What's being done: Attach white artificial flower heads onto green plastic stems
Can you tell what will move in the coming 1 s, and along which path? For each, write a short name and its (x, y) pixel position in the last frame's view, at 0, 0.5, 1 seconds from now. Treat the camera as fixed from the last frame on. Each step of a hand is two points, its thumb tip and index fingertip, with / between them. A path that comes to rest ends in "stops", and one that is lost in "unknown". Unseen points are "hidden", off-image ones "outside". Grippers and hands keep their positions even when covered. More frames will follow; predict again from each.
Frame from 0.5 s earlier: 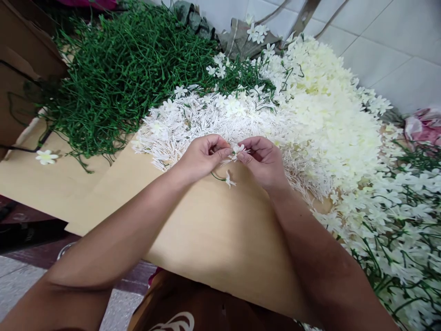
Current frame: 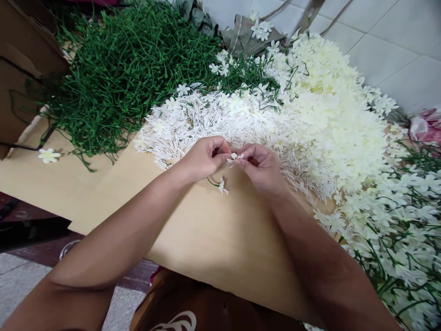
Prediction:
left hand: (232, 158)/(227, 158) (233, 159)/(228, 159) (245, 153)/(229, 165)

